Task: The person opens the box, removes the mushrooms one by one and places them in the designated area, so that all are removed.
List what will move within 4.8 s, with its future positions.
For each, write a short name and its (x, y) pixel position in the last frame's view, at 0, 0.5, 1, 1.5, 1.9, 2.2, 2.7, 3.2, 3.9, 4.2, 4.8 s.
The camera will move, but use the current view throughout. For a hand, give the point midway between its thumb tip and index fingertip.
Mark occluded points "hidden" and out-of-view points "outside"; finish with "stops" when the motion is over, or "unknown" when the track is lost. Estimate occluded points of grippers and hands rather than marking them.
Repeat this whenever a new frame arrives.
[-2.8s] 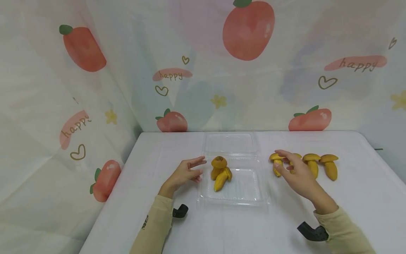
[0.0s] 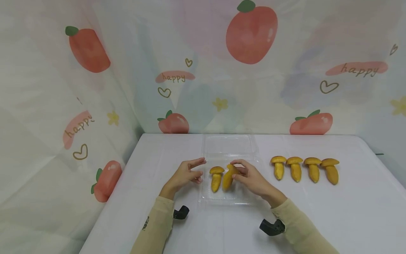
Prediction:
yellow mushroom with brown cap: (229, 176) (240, 169) (245, 167) (251, 162) (250, 162) (253, 160) (258, 157) (263, 154) (282, 155) (290, 154) (307, 155)
right hand: (238, 169) (243, 161) (245, 160) (253, 153) (253, 153) (257, 151) (262, 148) (269, 145) (286, 145) (294, 145) (311, 147)

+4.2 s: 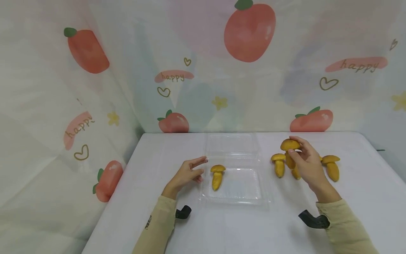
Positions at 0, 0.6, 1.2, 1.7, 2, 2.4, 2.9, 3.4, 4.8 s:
yellow mushroom with brown cap: (290, 152) (307, 152) (324, 154) (334, 156) (339, 156) (345, 158) (350, 160) (352, 164) (349, 165)
right hand: (294, 143) (311, 144) (329, 143) (338, 145) (344, 145) (351, 145) (357, 149) (361, 153) (362, 161)

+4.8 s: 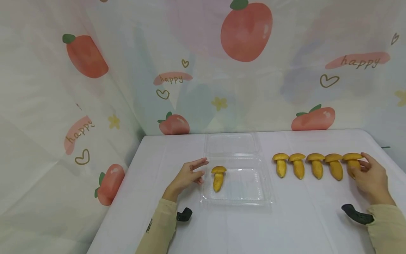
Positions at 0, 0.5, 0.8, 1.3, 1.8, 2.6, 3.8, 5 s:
right hand: (366, 159) (367, 159) (368, 159) (376, 160) (369, 154) (346, 146) (287, 158) (244, 171)

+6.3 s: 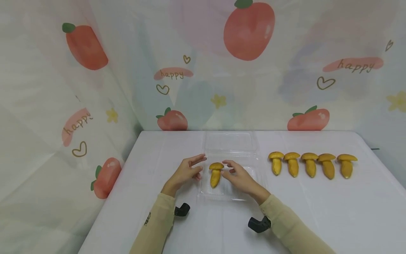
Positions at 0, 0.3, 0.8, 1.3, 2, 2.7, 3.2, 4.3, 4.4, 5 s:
yellow mushroom with brown cap: (216, 174) (216, 174) (214, 175) (218, 174) (225, 167) (236, 166) (245, 164) (277, 154) (279, 154) (293, 149)
right hand: (229, 167) (227, 167) (220, 169) (222, 166) (229, 162) (241, 163) (250, 161) (282, 152) (284, 151) (300, 146)

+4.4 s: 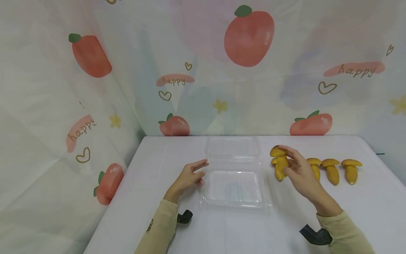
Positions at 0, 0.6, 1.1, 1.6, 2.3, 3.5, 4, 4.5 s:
yellow mushroom with brown cap: (282, 159) (295, 154) (309, 152) (320, 157) (338, 158) (369, 164) (372, 170) (376, 173)
right hand: (286, 155) (302, 150) (315, 148) (325, 152) (343, 152) (378, 157) (380, 166) (385, 172)

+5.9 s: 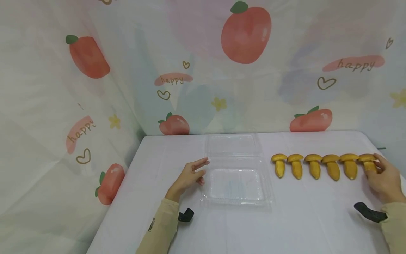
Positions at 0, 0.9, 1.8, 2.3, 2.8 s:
right hand: (380, 163) (379, 162) (386, 163) (388, 163) (382, 157)

